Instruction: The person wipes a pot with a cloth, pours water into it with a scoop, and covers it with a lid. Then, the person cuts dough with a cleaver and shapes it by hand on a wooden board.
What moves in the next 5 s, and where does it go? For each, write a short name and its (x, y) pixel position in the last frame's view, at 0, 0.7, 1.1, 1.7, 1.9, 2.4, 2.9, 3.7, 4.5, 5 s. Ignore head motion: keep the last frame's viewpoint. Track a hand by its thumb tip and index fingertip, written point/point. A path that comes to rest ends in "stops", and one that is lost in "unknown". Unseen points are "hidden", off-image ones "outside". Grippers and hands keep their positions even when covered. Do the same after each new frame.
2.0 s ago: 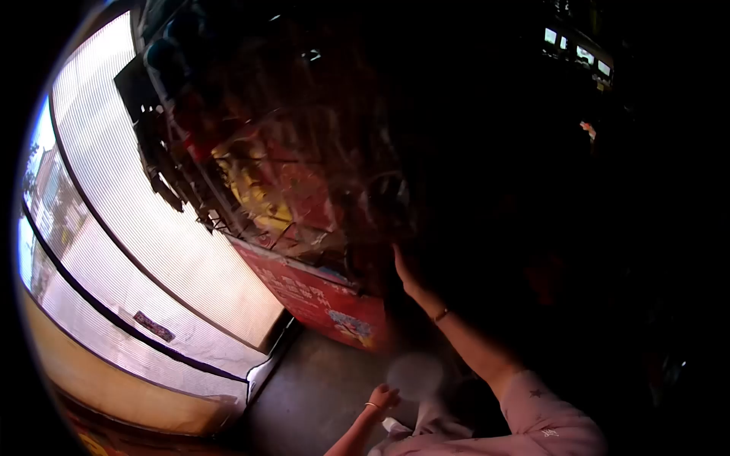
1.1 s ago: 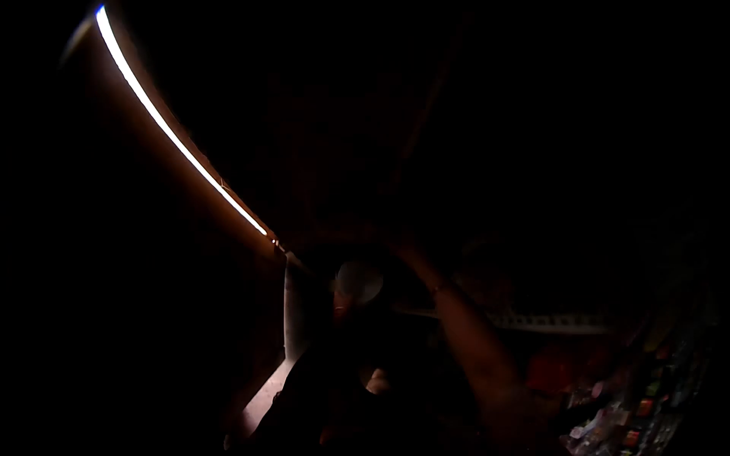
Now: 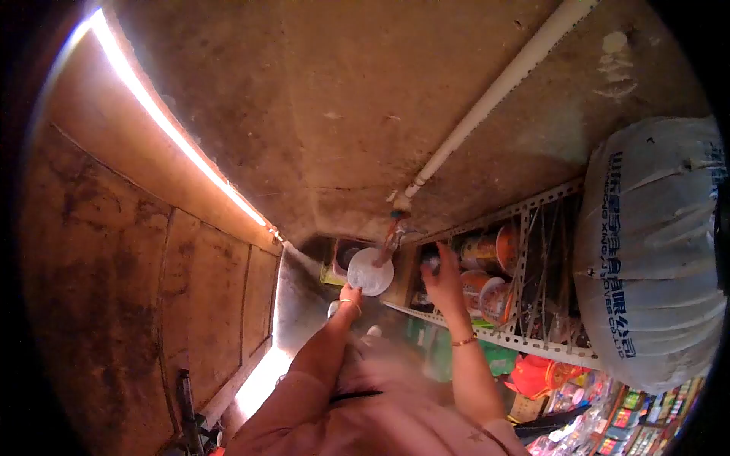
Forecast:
translucent plastic scoop: (371, 271) (372, 276) (372, 277) (371, 279) (372, 279) (356, 290) (296, 412) hidden hidden hidden
left hand: (358, 286)/(357, 282) (359, 291)/(358, 287) (356, 290)/(357, 285) (356, 293)/(355, 286) (359, 295)/(357, 286) (343, 307)/(343, 299) (299, 434)/(299, 429) unknown
right hand: (426, 266)/(442, 243) (411, 255)/(426, 228) (410, 249)/(429, 224) (407, 256)/(422, 234) (408, 261)/(416, 246) (410, 346)/(409, 338) (368, 411)/(369, 405) outside outside unknown

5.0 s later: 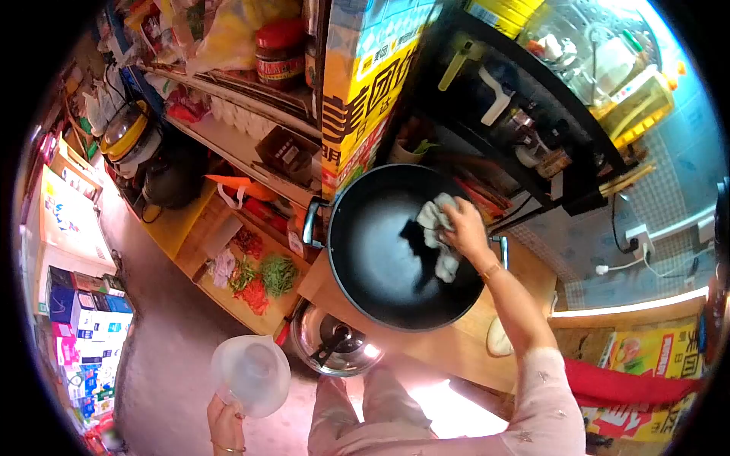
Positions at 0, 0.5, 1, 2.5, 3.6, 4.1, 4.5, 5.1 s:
translucent plastic scoop: (251, 374) (264, 378) (259, 389) (262, 389) (293, 382) (285, 383) (274, 391) (281, 385)
grey wiping cloth: (439, 231) (372, 319) (442, 344) (342, 255) (452, 307) (465, 237) (336, 222) (388, 268)
left hand: (238, 405)/(235, 382) (253, 410)/(252, 390) (249, 421)/(248, 405) (255, 421)/(244, 397) (281, 415)/(275, 391) (274, 418)/(272, 400) (267, 425)/(262, 406) (262, 419)/(258, 396)
right hand: (446, 228)/(448, 205) (382, 336)/(362, 309) (437, 315)/(427, 321) (344, 277)/(342, 254) (436, 329)/(444, 322) (465, 230)/(473, 210) (319, 236)/(328, 211) (379, 304)/(371, 284)

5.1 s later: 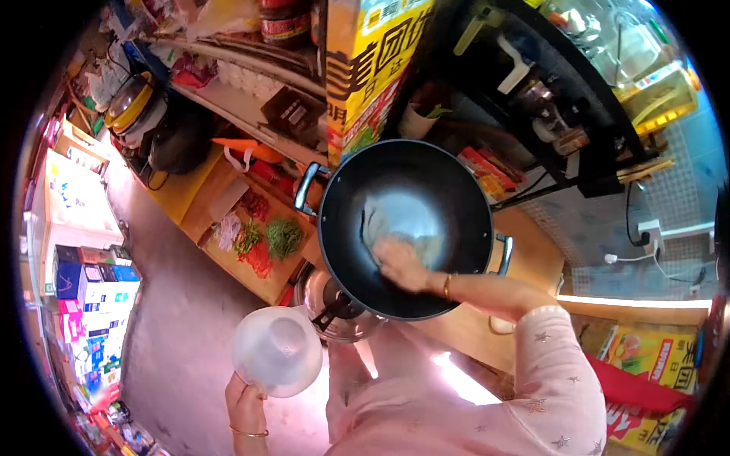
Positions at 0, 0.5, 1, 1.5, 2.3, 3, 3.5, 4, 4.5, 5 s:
translucent plastic scoop: (277, 351) (360, 278) (392, 244) (386, 237) (436, 284) outside outside stops
grey wiping cloth: (395, 234) (453, 226) (445, 342) (455, 287) stops
left hand: (257, 386)/(254, 362) (319, 308)/(326, 284) (361, 247)/(366, 226) (359, 234)/(361, 200) (397, 311)/(388, 285) outside outside outside stops
right hand: (383, 270)/(376, 249) (461, 266)/(464, 258) (475, 329)/(466, 330) (457, 339)/(462, 330) outside outside outside outside outside outside

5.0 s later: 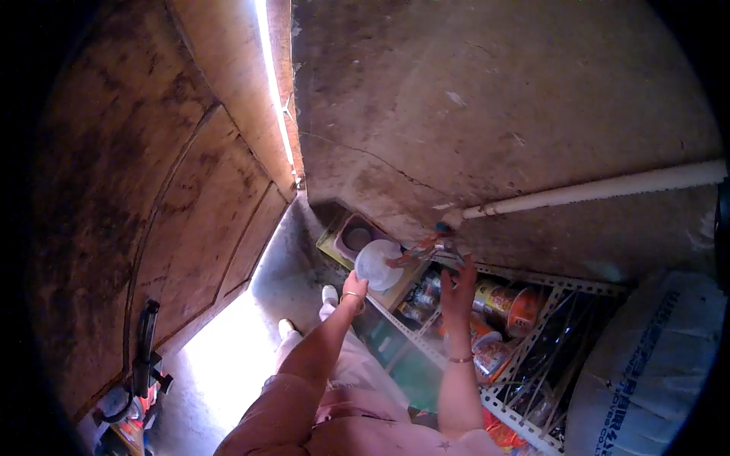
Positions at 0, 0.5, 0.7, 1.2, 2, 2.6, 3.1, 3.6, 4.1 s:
translucent plastic scoop: (380, 264) (381, 266) (381, 267) (381, 269) (380, 270) (369, 275) (275, 341) (156, 430) (105, 444)
metal faucet lever: (452, 251) (452, 251) (451, 253) (452, 253) (451, 252) (431, 253) (431, 253) hidden hidden
left hand: (365, 281)/(361, 274) (366, 282)/(363, 274) (364, 282)/(362, 276) (365, 285)/(365, 277) (362, 287)/(364, 276) (349, 291)/(350, 274) (263, 360)/(264, 350) (169, 447)/(168, 445) unknown
right hand: (444, 273)/(469, 255) (442, 274)/(463, 256) (442, 273)/(461, 256) (442, 274)/(461, 256) (442, 275)/(452, 263) (415, 291)/(422, 279) (288, 398)/(287, 389) (201, 405)/(202, 401) (141, 373)/(145, 368)

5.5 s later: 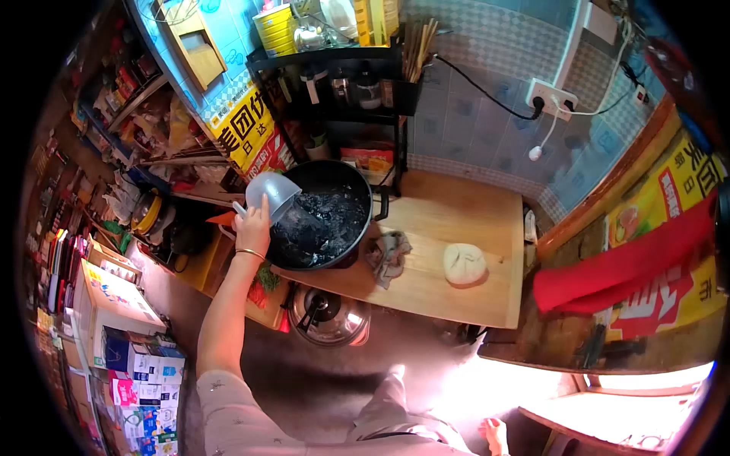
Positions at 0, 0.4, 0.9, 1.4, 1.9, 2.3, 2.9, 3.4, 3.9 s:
translucent plastic scoop: (271, 197) (229, 273) (533, 455) outside outside stops
left hand: (265, 218)/(265, 194) (254, 291)/(253, 292) outside outside outside stops
right hand: (487, 420)/(484, 420) outside outside unknown

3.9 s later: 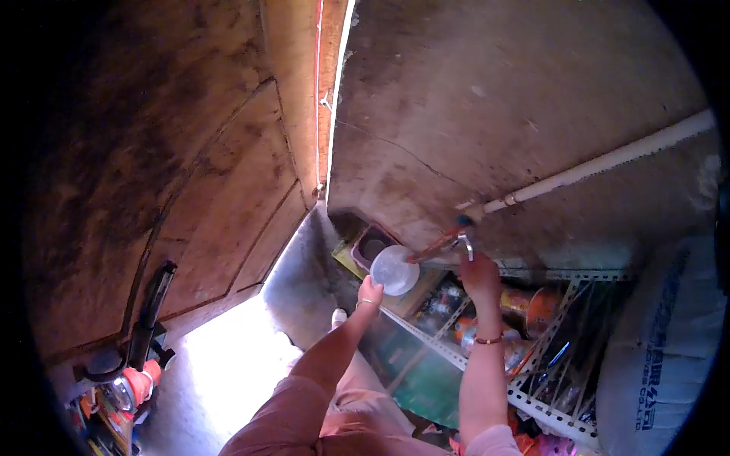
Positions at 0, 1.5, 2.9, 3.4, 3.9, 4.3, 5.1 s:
steel lid with black handle: (120, 393) (120, 393) (109, 412) hidden hidden hidden hidden
right hand: (467, 253)/(472, 254) (108, 405)/(111, 404) (101, 411)/(103, 412) unknown

